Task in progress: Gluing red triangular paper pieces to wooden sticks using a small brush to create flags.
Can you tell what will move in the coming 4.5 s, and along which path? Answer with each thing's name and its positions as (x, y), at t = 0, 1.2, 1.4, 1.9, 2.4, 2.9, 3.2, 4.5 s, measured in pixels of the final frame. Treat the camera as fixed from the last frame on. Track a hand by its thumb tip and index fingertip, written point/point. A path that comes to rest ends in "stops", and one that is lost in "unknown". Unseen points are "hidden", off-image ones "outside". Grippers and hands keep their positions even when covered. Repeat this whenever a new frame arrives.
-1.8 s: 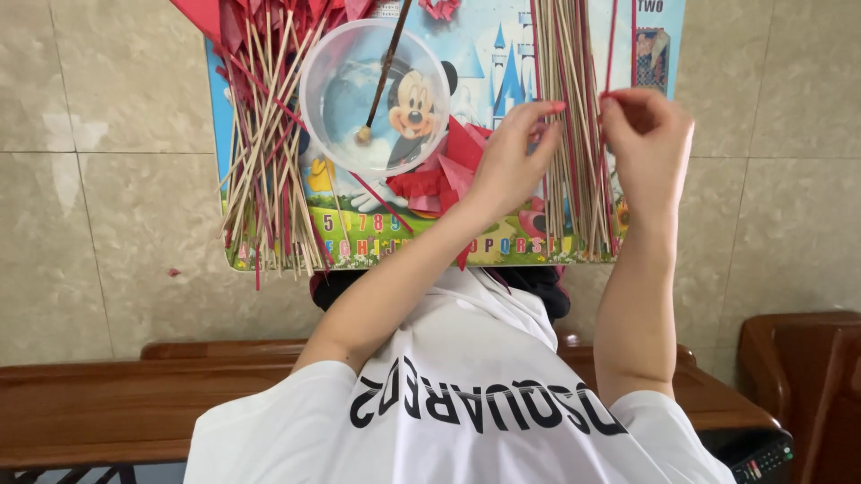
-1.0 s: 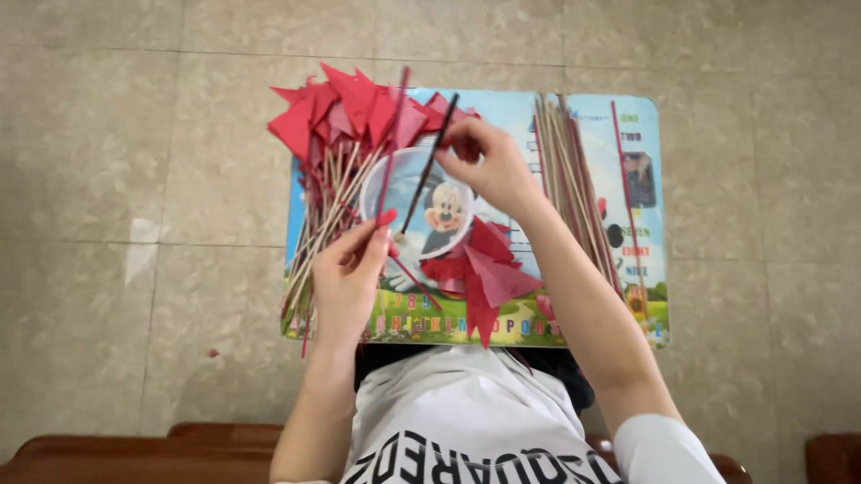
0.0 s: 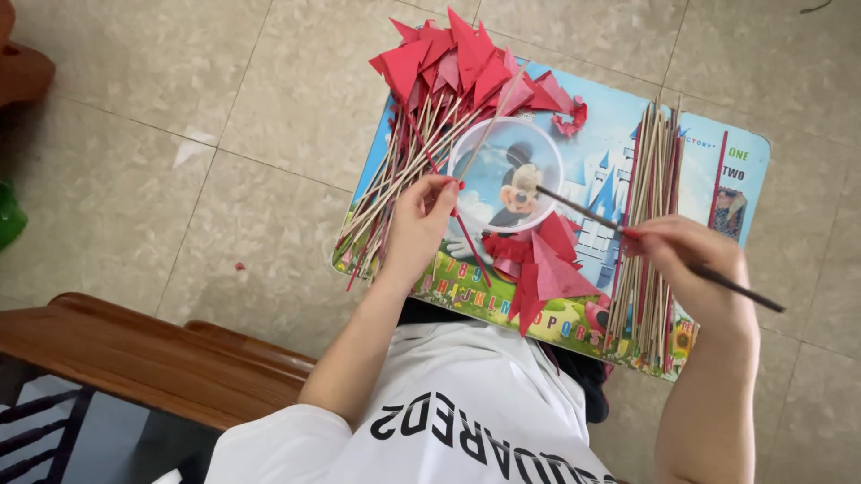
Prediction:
small dark-handled brush: (655, 247) (596, 240) (634, 209) (661, 206) (641, 214) (608, 241) (654, 207) (599, 221)
thin red-and-tan wooden stick: (459, 179) (477, 185) (477, 191) (478, 188) (479, 188) (476, 189) (472, 192) (462, 184)
left hand: (454, 187)/(459, 187) (474, 194)/(474, 195) (474, 199)/(474, 201) (474, 198)/(474, 199) (476, 200)/(474, 195) (474, 200)/(469, 192) (472, 200)/(465, 191) (462, 192)/(456, 184)
right hand: (644, 245)/(632, 234) (611, 261)/(604, 240) (644, 235)/(642, 218) (673, 232)/(671, 209) (663, 238)/(651, 223) (633, 251)/(621, 240) (679, 227)/(666, 215) (616, 247)/(610, 234)

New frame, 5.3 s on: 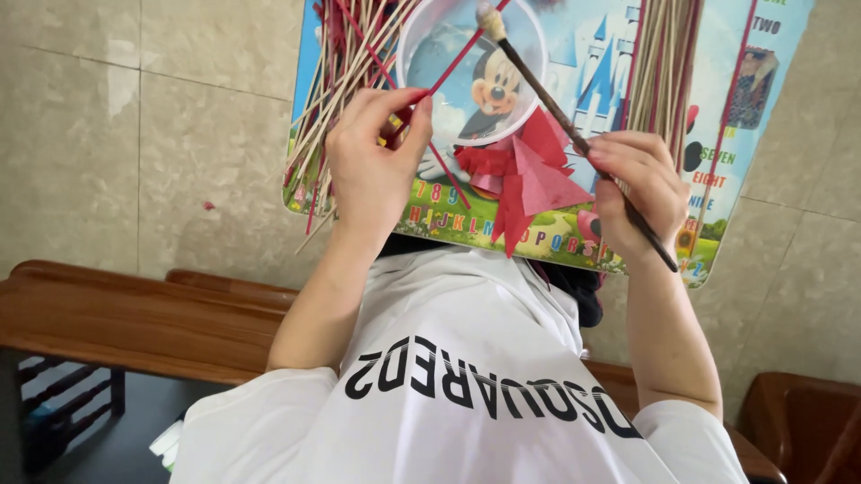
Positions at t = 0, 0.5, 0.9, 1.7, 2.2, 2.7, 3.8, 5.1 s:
small dark-handled brush: (579, 140) (612, 116) (575, 64) (694, 18) stops
thin red-and-tan wooden stick: (430, 93) (426, 95) (448, 97) (704, 184) (637, 184) (647, 191) (642, 199) (657, 166)
red triangular paper piece: (542, 186) (542, 186) (542, 186) (560, 183) (582, 170) (630, 182) (756, 59) (814, 72)
left hand: (425, 106)/(420, 91) (420, 107)/(416, 100) (437, 105)/(432, 97) (541, 193)/(568, 158) (564, 181)/(594, 167) (634, 201)/(656, 142) (691, 62)/(688, 43) (726, 93)/(739, 34)
right hand: (607, 169)/(601, 155) (638, 147)/(636, 128) (585, 88)/(593, 45) (683, 204)/(671, 200) (648, 187)/(642, 175) (616, 195)/(622, 173) (667, 234)/(657, 220) (644, 225)/(626, 215)

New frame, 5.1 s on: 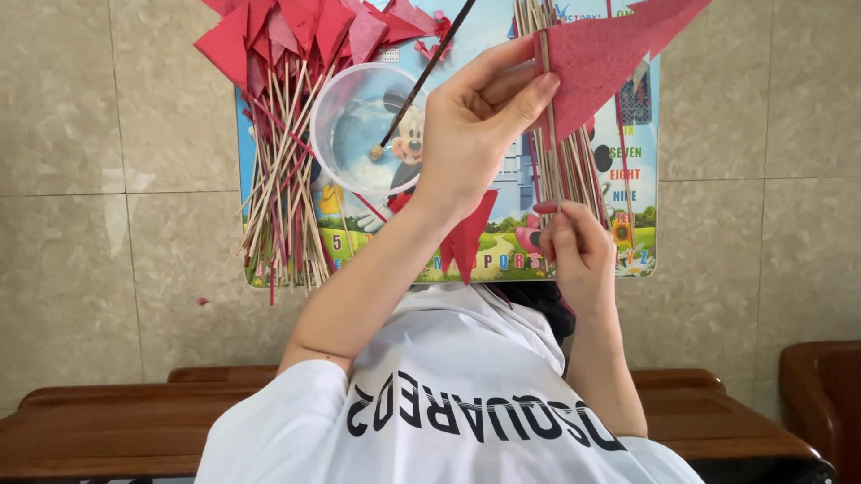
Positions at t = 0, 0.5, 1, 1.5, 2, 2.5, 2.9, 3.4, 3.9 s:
thin red-and-tan wooden stick: (554, 161) (552, 163) (545, 158) (544, 162) (547, 146) (554, 124) (565, 119) stops
red triangular paper piece: (599, 56) (600, 56) (593, 56) (595, 58) (573, 54) (556, 47) (570, 49) (576, 53) (578, 56)
left hand: (544, 91)/(542, 41) (541, 86)/(541, 44) (533, 78)/(540, 32) (530, 79)/(535, 36) (515, 72)/(516, 33) (512, 69)/(511, 39) (524, 67)/(522, 42) (532, 91)/(518, 38) (517, 79)/(524, 47)
right hand: (560, 216)/(544, 211) (555, 216)/(538, 208) (547, 213)/(530, 206) (546, 212)/(528, 207) (559, 169)/(567, 129) (546, 127)/(550, 108) (560, 117)/(560, 111) (564, 126)/(567, 123) (562, 131)/(568, 130)

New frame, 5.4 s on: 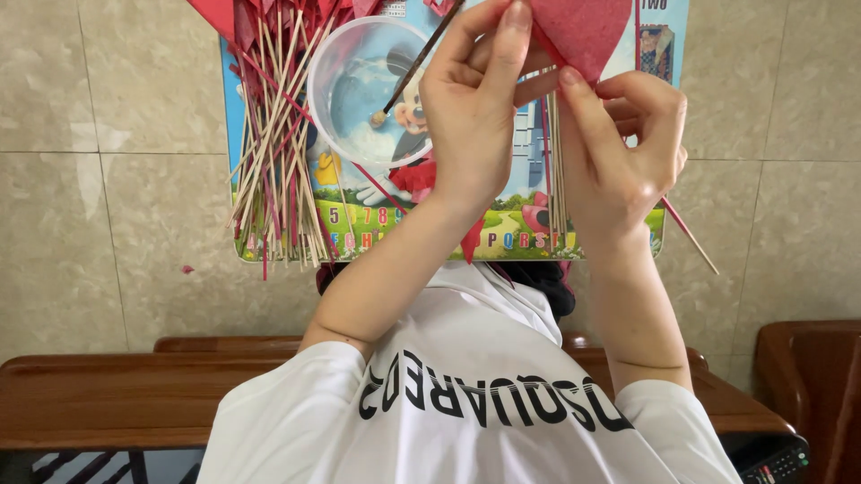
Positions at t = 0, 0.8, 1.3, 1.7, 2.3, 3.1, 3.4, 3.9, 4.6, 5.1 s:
thin red-and-tan wooden stick: (597, 113) (611, 117) (610, 109) (618, 124) (626, 110) (618, 112) (608, 109) (601, 105) (602, 140) (592, 139)
red triangular paper piece: (584, 24) (554, 25) (558, 26) (560, 29) (586, 23) (585, 28) (577, 28) (603, 23) (603, 49) (614, 43)
left hand: (512, 21)/(525, 13) (480, 17)/(494, 10) (479, 21)/(495, 15) (490, 25)/(501, 21) (520, 39)/(536, 24) (534, 43)/(543, 28) (523, 35)/(531, 23) (541, 44)/(544, 17) (543, 53)/(541, 29) (551, 52)/(552, 21)
right hand: (568, 88)/(569, 71) (568, 93)/(575, 75) (573, 90)/(584, 88) (549, 86)/(558, 74) (580, 74)/(582, 63) (589, 80)/(584, 76) (593, 86)/(599, 87) (591, 96)/(600, 91) (575, 101)/(579, 81) (573, 98)/(575, 86)

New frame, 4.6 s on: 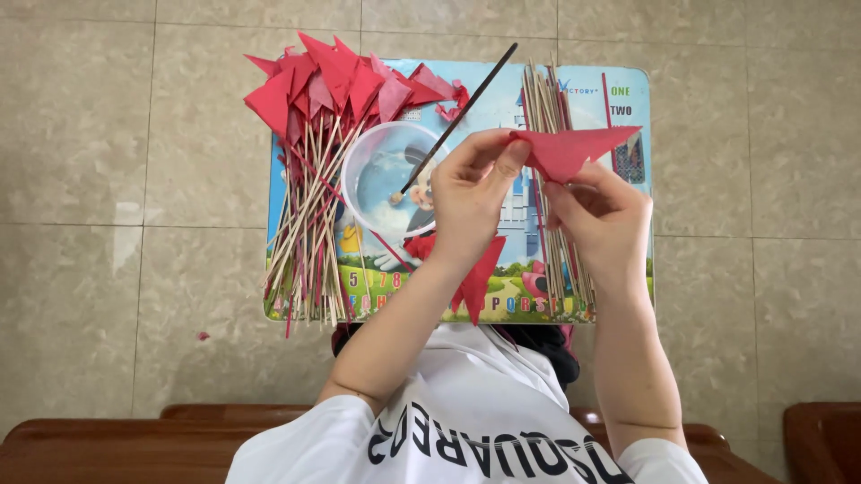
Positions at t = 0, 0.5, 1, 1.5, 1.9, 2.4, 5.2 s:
thin red-and-tan wooden stick: (576, 215) (569, 215) (562, 219) (558, 220) (556, 220) (555, 218) hidden
left hand: (522, 152)/(520, 136) (528, 151)/(528, 131) (513, 142)/(517, 127) (514, 145)/(521, 129) (481, 133)/(526, 140) (528, 165)/(527, 146) (374, 142)/(375, 132)
right hand: (551, 186)/(554, 172) (550, 185)/(551, 176) (544, 187)/(545, 179) (545, 189)/(548, 182) (548, 189)/(549, 181) (547, 185)/(544, 179) (544, 207)/(551, 199)

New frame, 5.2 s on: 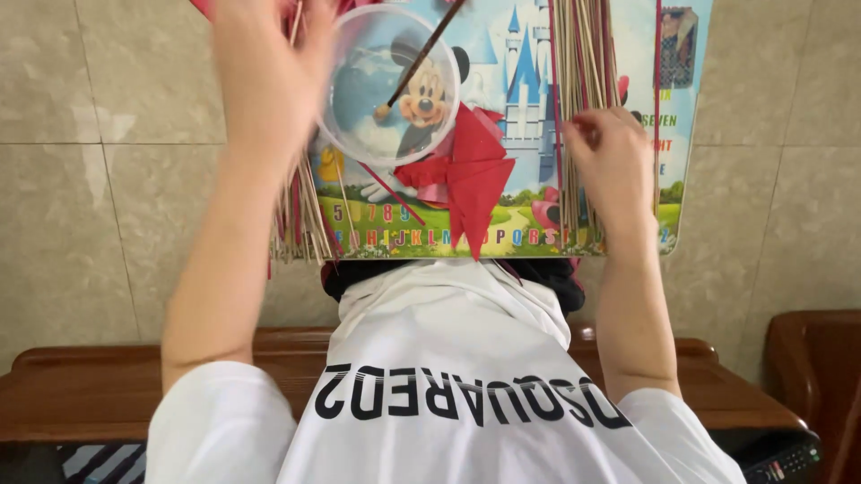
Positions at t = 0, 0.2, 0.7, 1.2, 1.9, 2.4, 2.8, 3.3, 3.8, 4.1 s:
small dark-handled brush: (443, 26) (443, 26) (443, 26) (430, 36) (405, 173) (408, 181) (384, 157) (415, 135) (526, 120) (435, 158)
thin red-and-tan wooden stick: hidden hidden (558, 115) (420, 94) (385, 102) (385, 103) (387, 106) (389, 109) (383, 110) (376, 107)
left hand: (361, 33)/(362, 16) (497, 203)/(491, 181) (552, 133)/(547, 111) (412, 101)/(420, 82) (385, 112)/(385, 99) (385, 114)/(382, 102) (388, 119)/(385, 107) (389, 123)/(386, 110) (384, 123)/(381, 111) (381, 121)/(372, 103)
right hand: (570, 125)/(580, 115) (552, 121)/(564, 115) (563, 155)/(565, 153) outside (562, 138)/(553, 123) (545, 156)/(538, 142) (554, 129)/(550, 110) (575, 107)/(572, 89) (651, 88)/(639, 72) (582, 133)/(576, 112)

